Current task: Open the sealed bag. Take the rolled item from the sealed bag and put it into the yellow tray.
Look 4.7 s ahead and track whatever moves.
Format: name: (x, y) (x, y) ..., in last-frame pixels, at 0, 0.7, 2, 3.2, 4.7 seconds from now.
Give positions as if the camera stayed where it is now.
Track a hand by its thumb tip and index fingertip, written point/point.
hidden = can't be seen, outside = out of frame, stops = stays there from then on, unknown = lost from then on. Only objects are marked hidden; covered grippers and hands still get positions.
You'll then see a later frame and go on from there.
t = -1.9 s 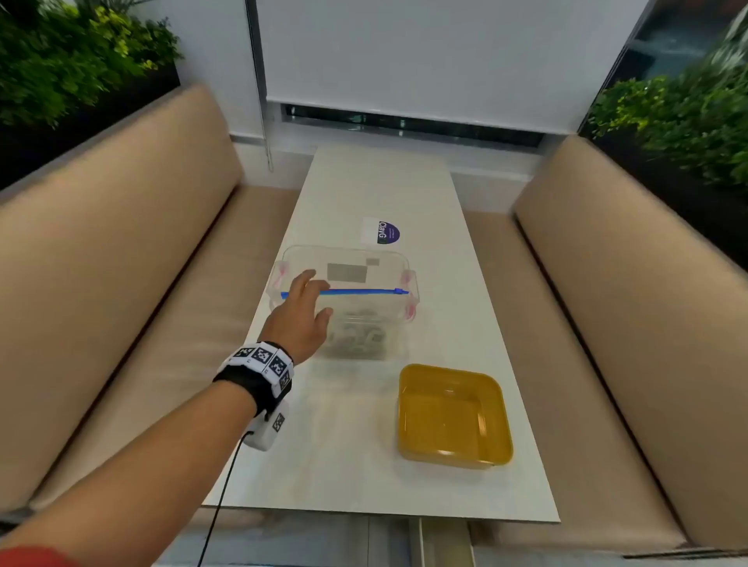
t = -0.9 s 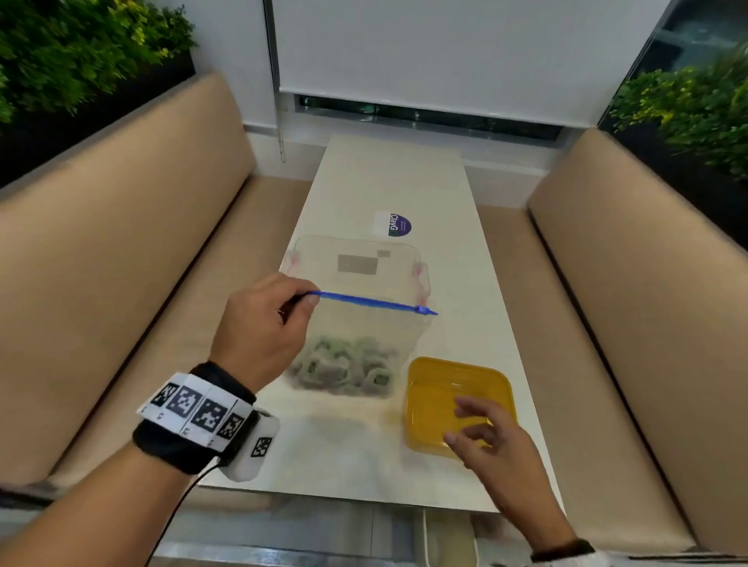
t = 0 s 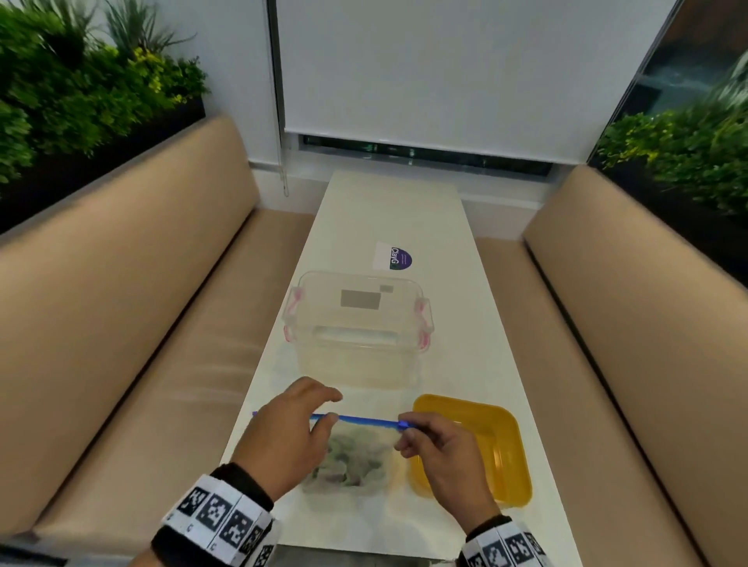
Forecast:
clear zip bag with blue seal: (348, 456) (299, 443) (358, 469) (358, 469) (341, 475)
left hand: (335, 414)/(346, 401) (403, 425)/(406, 425) (330, 452)/(338, 441) (310, 520)/(312, 522) (360, 483)/(373, 441)
right hand: (410, 432)/(401, 423) (415, 439)/(412, 439) (376, 431)/(382, 420) (375, 424)/(386, 437) (387, 522)/(383, 487)

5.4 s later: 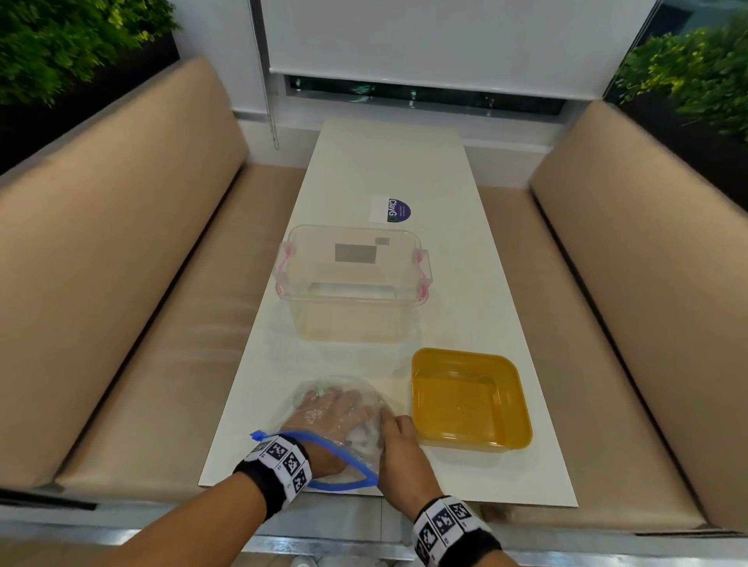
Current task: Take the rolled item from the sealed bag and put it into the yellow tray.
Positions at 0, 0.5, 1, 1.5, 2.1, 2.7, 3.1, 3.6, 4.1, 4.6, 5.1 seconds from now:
clear zip bag with blue seal: (334, 430) (325, 430) (326, 422) (328, 411) (332, 411) (337, 411) (337, 411) (346, 408) (340, 407) (340, 408) (366, 444)
bunch of green-tagged rolled sachets: hidden hidden (354, 418) (338, 407) (336, 400) (339, 394) (343, 393) (337, 396) (327, 376) (320, 350) (345, 398)
left hand: (358, 443)/(366, 402) (347, 425)/(353, 395) (344, 415)/(345, 407) (333, 403)/(330, 409) (352, 404)/(347, 411) (365, 405)/(368, 401) (368, 417)/(367, 400) (341, 404)/(354, 404) (337, 394)/(354, 366) (338, 341)/(339, 317) (370, 386)/(364, 367)
right hand: (384, 464)/(380, 405) (379, 447)/(370, 399) (367, 444)/(364, 395) (361, 425)/(349, 403) (362, 420)/(358, 414) (367, 415)/(361, 382) (361, 413)/(360, 365) (367, 414)/(362, 395) (370, 410)/(360, 391) (361, 399)/(353, 389) (412, 372)/(408, 351)

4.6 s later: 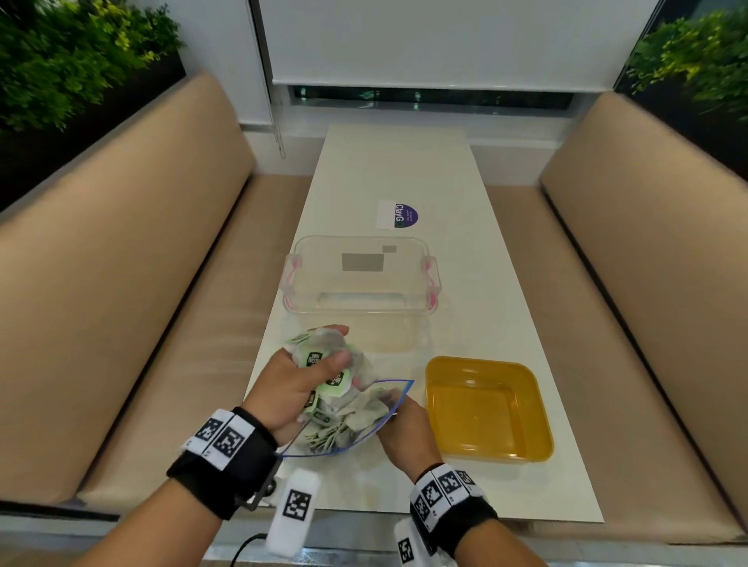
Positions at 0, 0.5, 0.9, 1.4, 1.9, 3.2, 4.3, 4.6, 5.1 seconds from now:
clear zip bag with blue seal: (351, 423) (371, 467) stops
bunch of green-tagged rolled sachets: (327, 367) (356, 413) (365, 431) (363, 439) (360, 435) (355, 428) (349, 437) stops
green-tagged rolled sachet: hidden hidden hidden (363, 395) (370, 385) (465, 372) (438, 377) stops
left hand: (346, 357)/(346, 332) (381, 401)/(374, 380) (396, 429)/(390, 411) (391, 435)/(389, 422) (385, 434)/(389, 411) (379, 425)/(381, 406) (369, 425)/(372, 411) stops
right hand: (372, 413)/(364, 403) (423, 385)/(418, 364) (383, 387)/(356, 360) (364, 407)/(352, 390) (367, 400)/(369, 384) (478, 369)/(465, 370) (449, 370)/(446, 372) (448, 369)/(449, 373) (454, 365)/(451, 365)

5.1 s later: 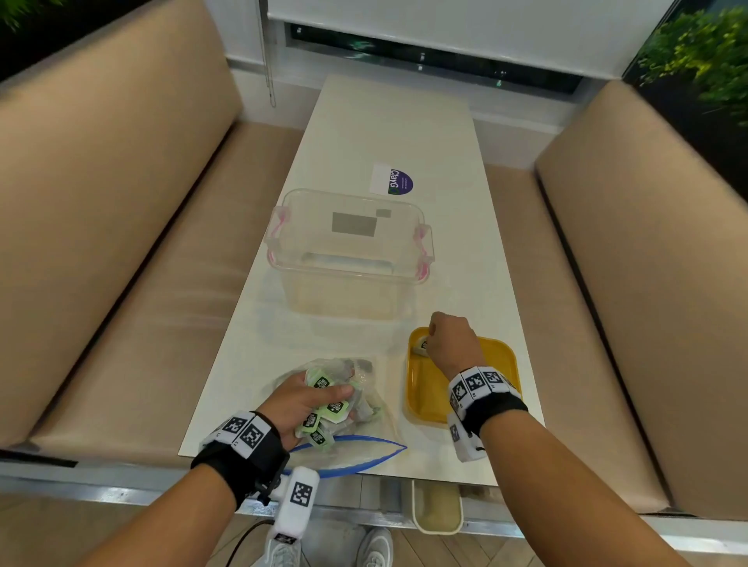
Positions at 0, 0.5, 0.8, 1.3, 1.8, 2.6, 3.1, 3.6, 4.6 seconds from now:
green-tagged rolled sachet: hidden hidden (338, 402) (338, 397) (434, 346) (429, 343) stops
green-tagged rolled sachet: hidden hidden hidden hidden (346, 391) (345, 391) (343, 392) (344, 392) (351, 376)
left hand: (351, 391)/(353, 378) (355, 386)/(355, 376) (338, 364)/(357, 373) (334, 354)/(361, 376) (335, 354)/(360, 375) (335, 355)/(359, 378) (335, 358)/(357, 381) (335, 357)/(356, 381) (323, 351)/(356, 369)
right hand: (438, 337)/(435, 336) (369, 372)/(366, 373) (332, 421)/(335, 391) (348, 391)/(335, 374) (445, 340)/(437, 339) (444, 346)/(434, 348) (433, 343)/(428, 343) (437, 339)/(433, 340) (347, 381)/(344, 364)

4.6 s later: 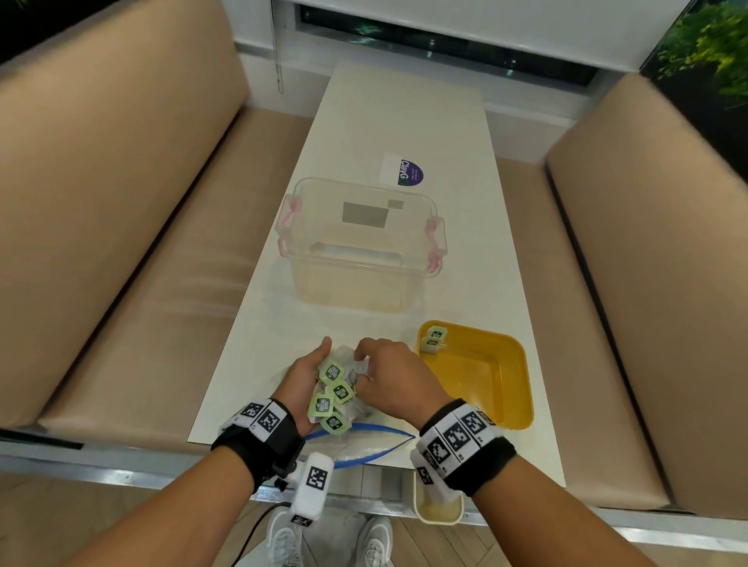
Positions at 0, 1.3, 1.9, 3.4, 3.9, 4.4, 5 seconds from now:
green-tagged rolled sachet: (361, 368) (452, 345) (449, 342) (438, 334) stops
green-tagged rolled sachet: hidden hidden hidden hidden (344, 356) (361, 353) (360, 345)
left hand: (333, 342)/(365, 361) (335, 344)/(368, 365) (335, 345)/(367, 367) (319, 340)/(360, 361) (322, 339)/(360, 357) (337, 340)/(369, 357) (353, 356)/(361, 360)
right hand: (357, 373)/(354, 356) (467, 342)/(455, 342) (471, 340)/(454, 338) (356, 357)/(341, 341) (359, 352)/(342, 346) (367, 351)/(358, 347) (362, 336)/(360, 339)

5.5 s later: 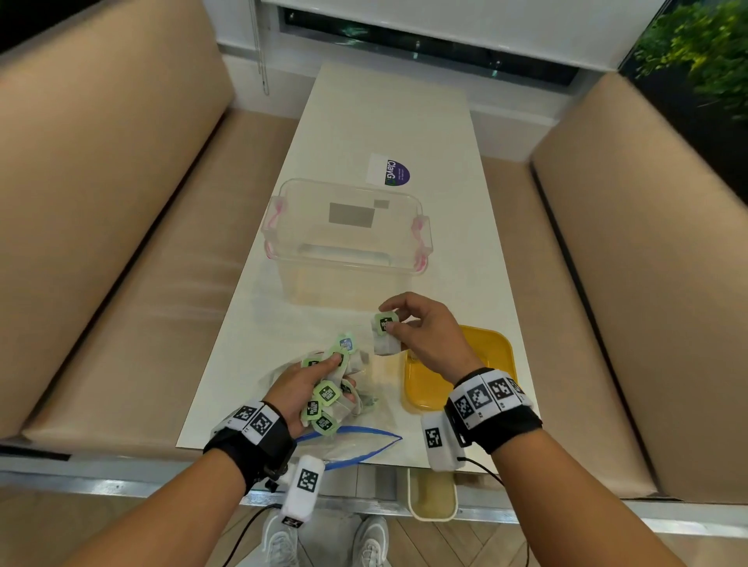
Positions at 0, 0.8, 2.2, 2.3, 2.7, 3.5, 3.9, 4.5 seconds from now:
green-tagged rolled sachet: (386, 331) (439, 341) (424, 333) stops
green-tagged rolled sachet: (346, 345) (347, 347) (346, 348) (349, 348) (359, 350) (431, 362) (416, 363) (418, 365)
right hand: (388, 324)/(383, 314) (448, 336)/(441, 332) (429, 336)/(425, 328) (405, 327)/(403, 320) (365, 343)/(359, 343) (441, 357)/(441, 357) (421, 364)/(421, 363) (410, 376)/(428, 360)

